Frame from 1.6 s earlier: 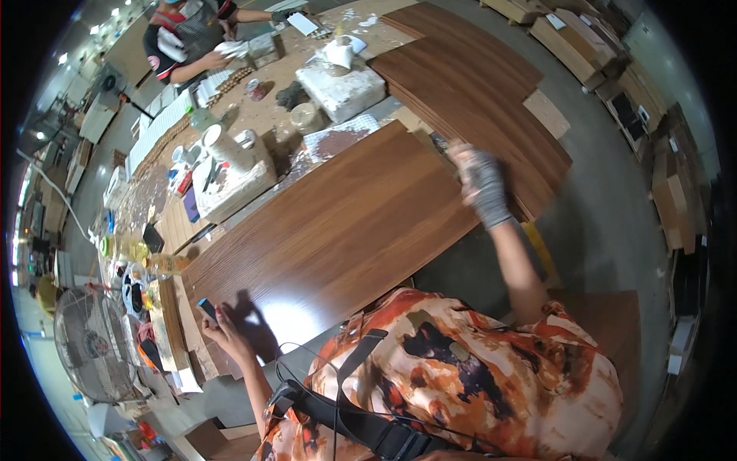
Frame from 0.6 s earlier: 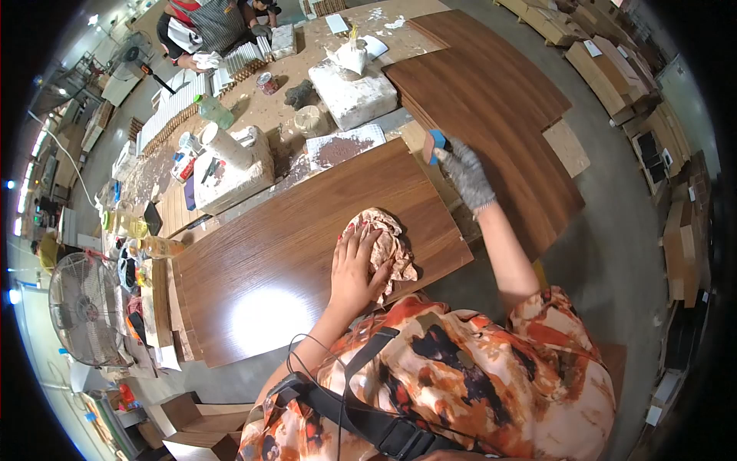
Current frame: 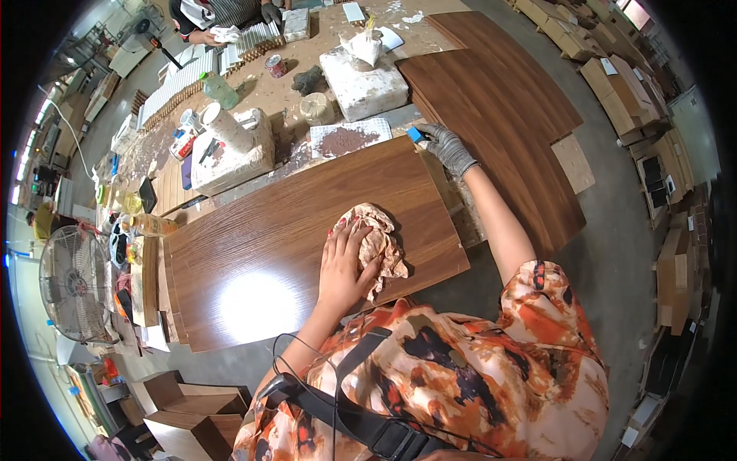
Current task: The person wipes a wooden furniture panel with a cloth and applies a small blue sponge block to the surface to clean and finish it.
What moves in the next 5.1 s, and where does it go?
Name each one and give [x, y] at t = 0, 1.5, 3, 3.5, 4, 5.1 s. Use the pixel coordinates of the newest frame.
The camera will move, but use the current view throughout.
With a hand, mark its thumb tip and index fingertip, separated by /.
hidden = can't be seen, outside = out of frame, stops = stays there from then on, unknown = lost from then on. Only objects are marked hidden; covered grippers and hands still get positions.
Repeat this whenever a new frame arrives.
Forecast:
crumpled peach patterned cloth: [373, 241] [375, 242] [444, 233] [426, 167] [434, 189] [471, 234]
small blue sponge block: [417, 136] [463, 239] [385, 281] [389, 269] [401, 266] [516, 268]
left hand: [377, 261]/[366, 228] [373, 255]/[363, 224] [434, 240]/[443, 212] [419, 164]/[417, 145] [424, 195]/[428, 167] [447, 247]/[466, 232]
right hand: [419, 146]/[413, 127] [467, 249]/[465, 227] [388, 294]/[381, 266] [391, 283]/[386, 257] [405, 278]/[397, 252] [523, 281]/[523, 248]

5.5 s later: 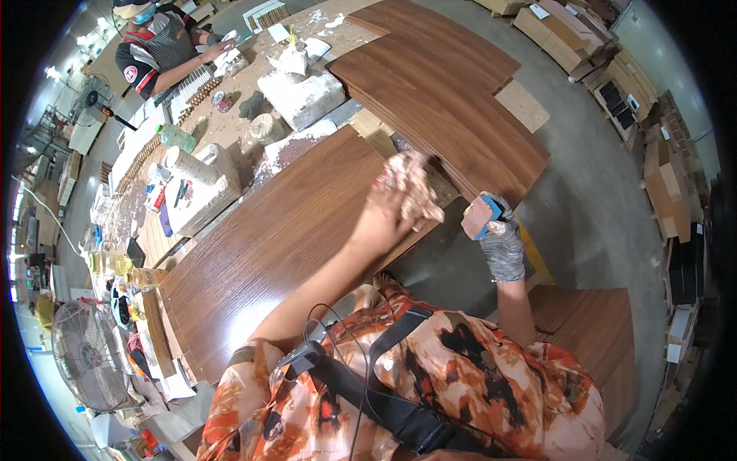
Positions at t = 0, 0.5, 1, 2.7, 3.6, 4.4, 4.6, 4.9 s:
crumpled peach patterned cloth: [410, 188] [427, 253] [432, 230] [210, 326] [202, 316] stops
small blue sponge block: [483, 216] [474, 202] [482, 220] [338, 241] [213, 233] [175, 257] [174, 259] [187, 246]
left hand: [415, 215]/[405, 184] [410, 273]/[426, 254] [420, 260]/[429, 229] [228, 342]/[204, 329] [220, 331]/[198, 321] stops
right hand: [493, 223]/[484, 194] [485, 212]/[472, 179] [493, 224]/[484, 203] [340, 244]/[333, 229] [210, 230]/[213, 227] [174, 261]/[177, 252] [173, 262]/[176, 254] [183, 251]/[188, 242]

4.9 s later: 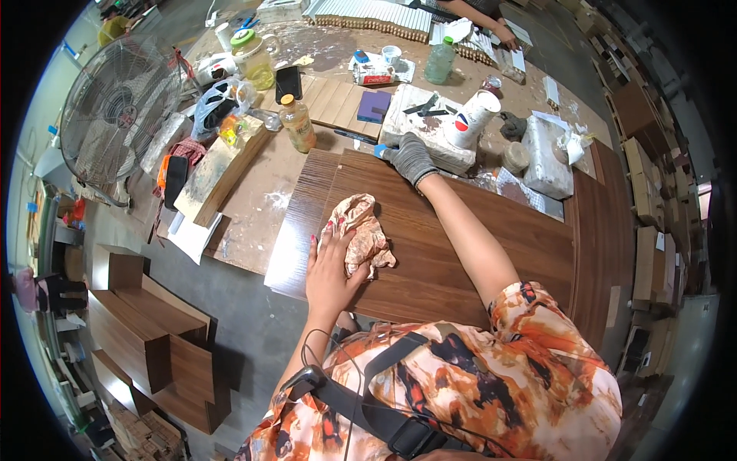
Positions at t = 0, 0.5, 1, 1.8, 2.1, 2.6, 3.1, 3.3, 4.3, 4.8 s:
crumpled peach patterned cloth: [362, 233] [362, 233] [359, 232] [362, 216] stops
small blue sponge block: [382, 151] [417, 158] [444, 165] [483, 182] [480, 184] [509, 195] [530, 203] [545, 205] [575, 225] [577, 226]
left hand: [365, 263]/[351, 233] [364, 263]/[350, 233] [360, 260]/[347, 235] [362, 242]/[350, 215] [361, 243]/[352, 216] stops
right hand: [377, 152]/[384, 149] [408, 159]/[416, 157] [433, 166]/[439, 164] [472, 180]/[477, 181] [471, 183]/[476, 182] [505, 192]/[507, 189] [524, 199]/[527, 200] [540, 204]/[544, 201] [569, 223]/[572, 221] [575, 222]/[579, 223]

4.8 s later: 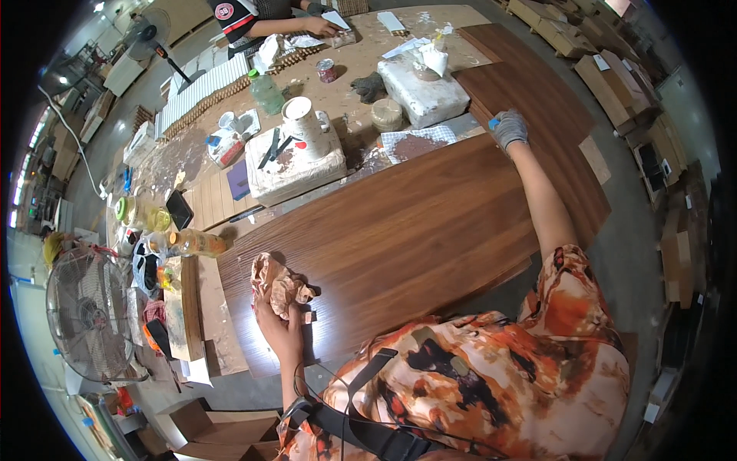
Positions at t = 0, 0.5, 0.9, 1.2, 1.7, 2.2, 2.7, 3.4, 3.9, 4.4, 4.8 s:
crumpled peach patterned cloth: [281, 286] [290, 277] [293, 287] [253, 244] [378, 180] [288, 307] [305, 310] [189, 217] [185, 230] [183, 199] [232, 202]
small blue sponge block: [494, 123] [434, 143] [398, 158] stops
plastic bottle of amber liquid with yellow cap: [199, 243] [199, 243] [199, 243] [199, 243] [199, 243] [199, 243] [199, 243] [209, 229] [205, 248] [190, 239] [209, 170]
left hand: [290, 307]/[270, 292] [293, 307]/[270, 290] [277, 317]/[268, 298] [295, 311]/[271, 296] [294, 327]/[272, 310] [279, 360]/[259, 344] [279, 327]/[266, 312] [254, 321]/[236, 315] stops
right hand: [489, 122]/[495, 119] [404, 147]/[409, 133] [299, 317]/[278, 286] [250, 259]/[241, 235] [362, 176]/[362, 182] [301, 319]/[281, 298] [306, 326]/[283, 301] [173, 228]/[171, 224] [184, 243]/[177, 230] [173, 209]/[171, 203] [216, 179]/[205, 185]

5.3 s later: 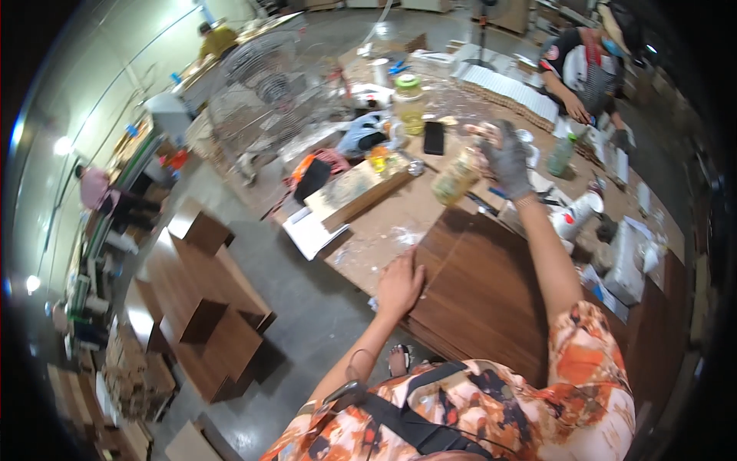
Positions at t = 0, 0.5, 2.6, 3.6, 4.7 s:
dark brown wooden panel: [524, 305] [524, 305] [524, 305] [527, 323] [528, 323]
crumpled peach patterned cloth: [485, 148] [444, 157] [578, 317] [621, 333] [585, 418]
plastic bottle of amber liquid with yellow cap: [457, 177] [441, 184] [444, 173] stops
left hand: [422, 268]/[410, 247] [419, 268]/[407, 247] [427, 237]/[430, 221] [480, 208]/[462, 198] [472, 200]/[460, 200]
right hand: [475, 142]/[486, 125] [439, 157]/[442, 149] [574, 304]/[571, 305] [600, 312]/[614, 308] [599, 411]/[597, 408]

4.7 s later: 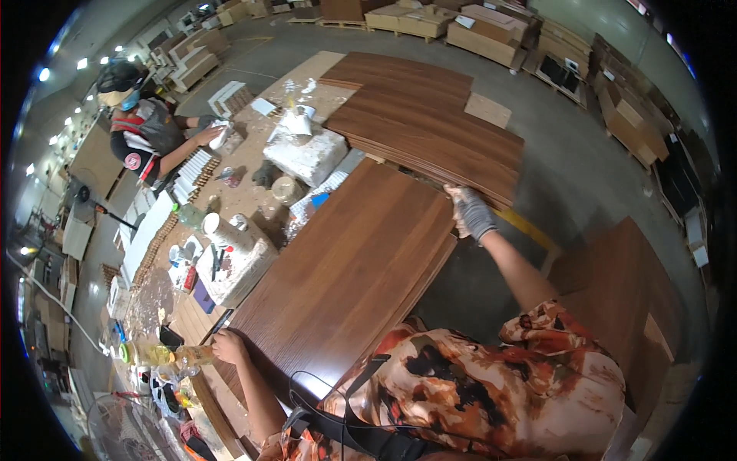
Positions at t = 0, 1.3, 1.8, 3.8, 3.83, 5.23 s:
dark brown wooden panel: [346, 277] [347, 281] [314, 271] [351, 302] [348, 304] [337, 310]
crumpled peach patterned cloth: [458, 210] [373, 154] [373, 96] [496, 173] [487, 164] [413, 228]
left hand: [220, 328]/[220, 337] [224, 326]/[220, 344] [157, 366]/[167, 366] [294, 426]/[312, 416] [295, 429]/[313, 419] [297, 442]/[306, 438]
right hand: [452, 193]/[449, 194] [367, 150]/[373, 151] [377, 84]/[375, 88] [511, 162]/[505, 161] [502, 156]/[494, 149] [397, 251]/[388, 241]

